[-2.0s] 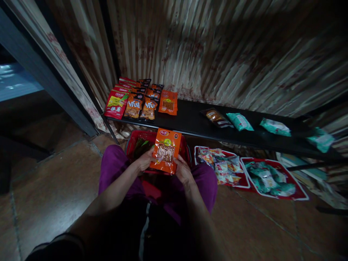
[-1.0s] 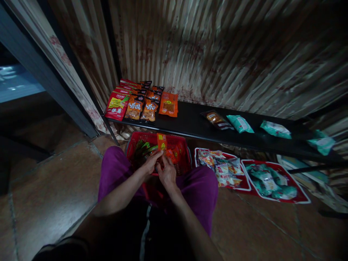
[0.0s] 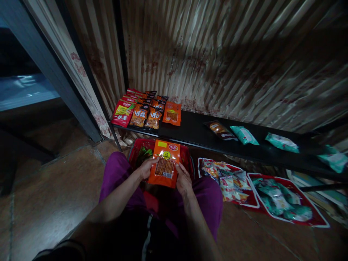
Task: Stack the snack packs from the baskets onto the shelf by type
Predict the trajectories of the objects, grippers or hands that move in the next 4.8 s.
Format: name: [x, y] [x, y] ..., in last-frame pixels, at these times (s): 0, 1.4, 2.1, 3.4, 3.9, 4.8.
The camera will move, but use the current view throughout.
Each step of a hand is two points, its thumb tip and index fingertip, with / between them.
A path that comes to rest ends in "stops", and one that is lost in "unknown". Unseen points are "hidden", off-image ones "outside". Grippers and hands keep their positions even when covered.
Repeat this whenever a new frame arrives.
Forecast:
orange snack stick pack: [165, 164] [164, 168] [167, 165] [165, 160] [167, 160] [172, 164]
left hand: [160, 159]/[162, 159] [160, 155]/[160, 151] [159, 165]/[162, 159] [159, 165]/[161, 155] [163, 167]/[165, 158] [167, 170]/[168, 165]

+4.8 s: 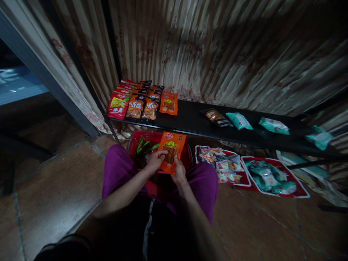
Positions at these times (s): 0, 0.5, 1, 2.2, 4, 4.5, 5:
orange snack stick pack: [171, 152] [169, 151] [168, 147] [172, 124] [170, 113] stops
left hand: [166, 158]/[167, 153] [163, 154]/[162, 153] [162, 148]/[162, 147] [165, 125]/[166, 124] [162, 116]/[164, 109] [162, 116]/[164, 109] [165, 115]/[165, 109]
right hand: [175, 154]/[171, 154] [174, 155]/[173, 154] [175, 155]/[174, 151] [179, 127]/[178, 127] [177, 115]/[177, 114] [177, 114]/[179, 111] [176, 114]/[179, 109]

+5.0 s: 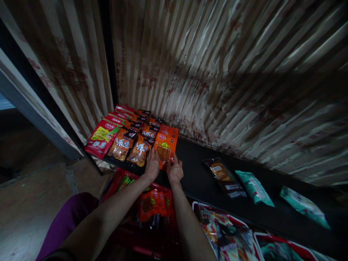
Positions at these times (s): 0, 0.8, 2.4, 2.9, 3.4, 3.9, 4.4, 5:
orange snack stick pack: [154, 204] [154, 204] [150, 202] [149, 208] [144, 218] [147, 226] [144, 234] [145, 236]
left hand: [156, 160]/[158, 151] [158, 167]/[159, 157] [143, 200]/[142, 201] [142, 209]/[140, 210] [140, 210]/[139, 210] [139, 215]/[141, 216] [137, 210]/[138, 210] [139, 207]/[139, 207]
right hand: [170, 161]/[174, 155] [169, 165]/[171, 158] [148, 209]/[150, 207] unknown

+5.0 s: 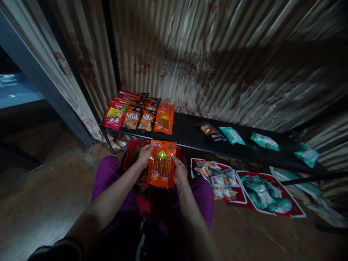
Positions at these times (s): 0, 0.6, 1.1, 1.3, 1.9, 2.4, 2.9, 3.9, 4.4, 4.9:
orange snack stick pack: [162, 164] [162, 162] [160, 156] [160, 153] [162, 152] [163, 152] [163, 153] [156, 155] [158, 164] [159, 164]
left hand: [156, 145]/[155, 148] [156, 156]/[155, 157] [154, 150]/[153, 151] [154, 148]/[153, 149] [156, 166]/[156, 153] [157, 166]/[157, 151] [158, 163]/[156, 149] [150, 154]/[152, 154] [150, 157]/[152, 158] [152, 158]/[154, 156]
right hand: [173, 157]/[173, 157] [173, 155]/[173, 155] [168, 163]/[170, 161] [167, 167]/[169, 161] [168, 166]/[171, 159] [168, 165]/[171, 161] [168, 165]/[170, 159] [155, 169]/[154, 163] [170, 157]/[170, 155] [170, 158]/[172, 157]

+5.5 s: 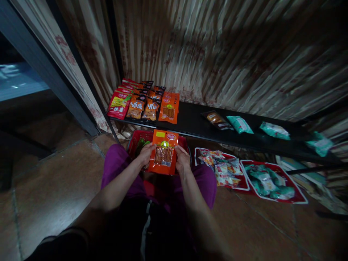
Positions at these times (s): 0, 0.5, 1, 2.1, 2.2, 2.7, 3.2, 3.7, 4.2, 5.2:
orange snack stick pack: [164, 152] [160, 148] [160, 148] [166, 150] [166, 150] [168, 153] [171, 154] [168, 153] [167, 148] [174, 128]
right hand: [175, 146]/[177, 145] [169, 160]/[171, 157] [167, 165]/[169, 161] [172, 155]/[176, 148] [172, 156]/[175, 147] unknown

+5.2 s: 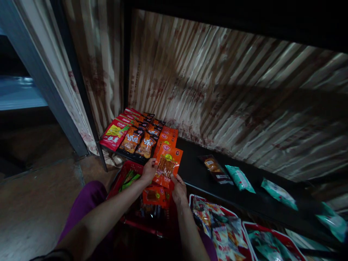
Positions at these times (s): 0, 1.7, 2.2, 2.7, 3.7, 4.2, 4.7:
orange snack stick pack: [167, 166] [165, 152] stops
left hand: [157, 167]/[158, 161] [157, 156]/[160, 150] [158, 157]/[161, 150] [159, 157]/[161, 150] [145, 201]/[147, 200] [146, 196]/[146, 196] [143, 188]/[143, 191]
right hand: [171, 175]/[172, 173] [171, 156]/[171, 156] stops

